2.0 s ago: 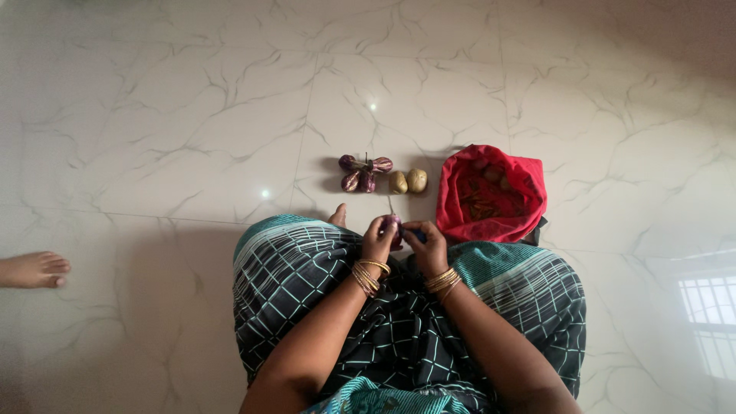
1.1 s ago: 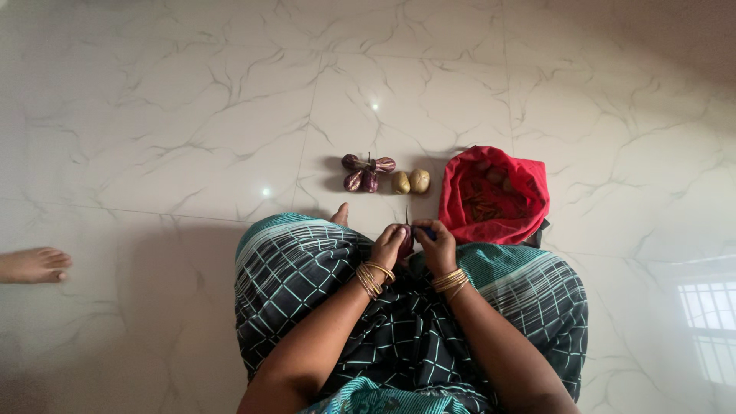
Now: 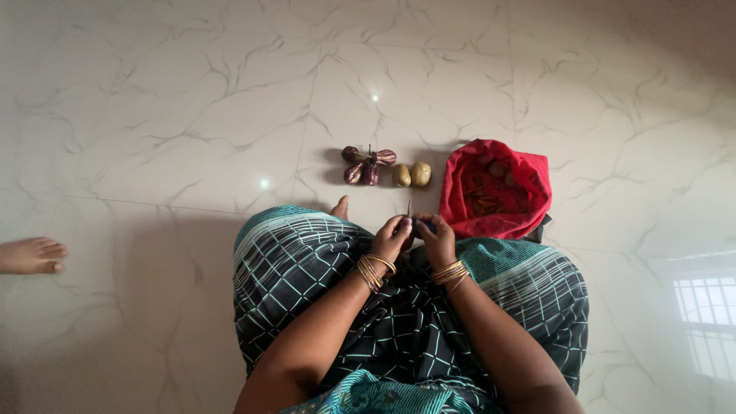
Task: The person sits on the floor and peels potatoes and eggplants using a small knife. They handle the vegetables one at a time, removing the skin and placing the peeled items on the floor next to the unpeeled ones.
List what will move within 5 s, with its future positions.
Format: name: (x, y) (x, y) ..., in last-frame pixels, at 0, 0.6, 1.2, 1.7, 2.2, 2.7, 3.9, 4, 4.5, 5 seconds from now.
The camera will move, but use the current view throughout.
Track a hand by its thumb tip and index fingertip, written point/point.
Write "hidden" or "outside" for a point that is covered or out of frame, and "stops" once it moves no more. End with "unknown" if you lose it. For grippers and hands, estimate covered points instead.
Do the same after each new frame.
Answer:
small purple eggplant: (407, 231) (397, 224) (395, 224) (386, 220) (389, 218) (391, 220) (396, 225) (407, 235) stops
small blue-handled knife: (420, 222) (412, 224) (410, 227) (405, 230) (409, 230) (411, 230) (410, 233) (421, 226) stops
left hand: (408, 224)/(406, 218) (399, 217)/(398, 216) (401, 219)/(396, 212) (396, 216)/(391, 213) (396, 216)/(391, 215) (398, 217)/(395, 215) (397, 220)/(399, 217) (407, 224)/(409, 220) stops
right hand: (417, 222)/(416, 216) (409, 227)/(408, 221) (410, 231)/(411, 222) (406, 234)/(404, 226) (409, 233)/(409, 225) (410, 233)/(410, 225) (409, 236)/(407, 229) (418, 226)/(417, 219) stops

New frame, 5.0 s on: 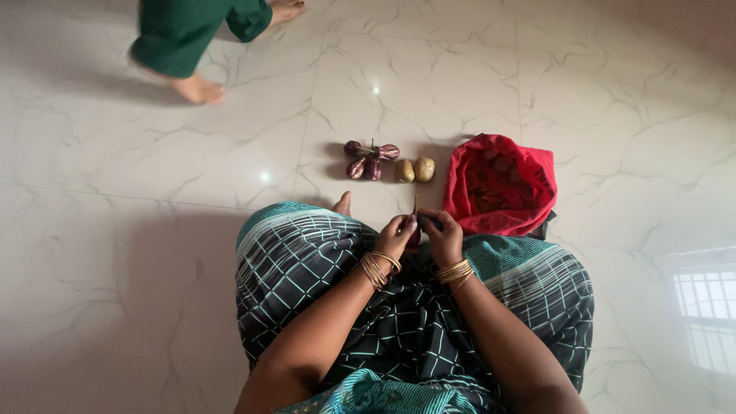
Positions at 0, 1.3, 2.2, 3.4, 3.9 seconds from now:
small purple eggplant: (413, 230) (409, 230) (375, 123) (373, 150) (373, 150)
small blue-handled knife: (425, 219) (422, 222) (419, 227) (463, 204) (494, 198)
left hand: (414, 219)/(413, 217) (412, 222)/(411, 218) (381, 124)/(374, 117) (382, 172)/(383, 163) (424, 248)/(422, 237)
right hand: (422, 219)/(421, 213) (421, 225)/(419, 216) (414, 230)/(411, 221) (461, 209)/(460, 197) (497, 198)/(494, 193)

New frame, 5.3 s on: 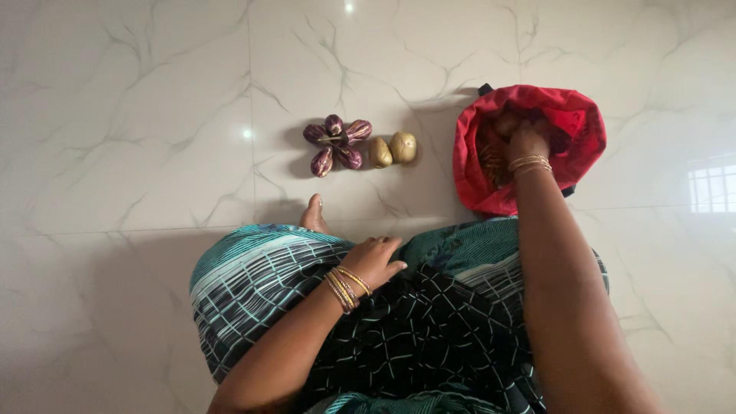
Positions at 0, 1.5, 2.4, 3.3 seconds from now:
small blue-handled knife: hidden (372, 246) (395, 218) (394, 218)
left hand: (403, 266)/(397, 242) (367, 203)/(378, 219) (379, 215)/(386, 217) (376, 209)/(379, 213)
right hand: (512, 135)/(514, 128) (384, 261)/(365, 244) (398, 231)/(388, 212) (396, 227)/(386, 210)

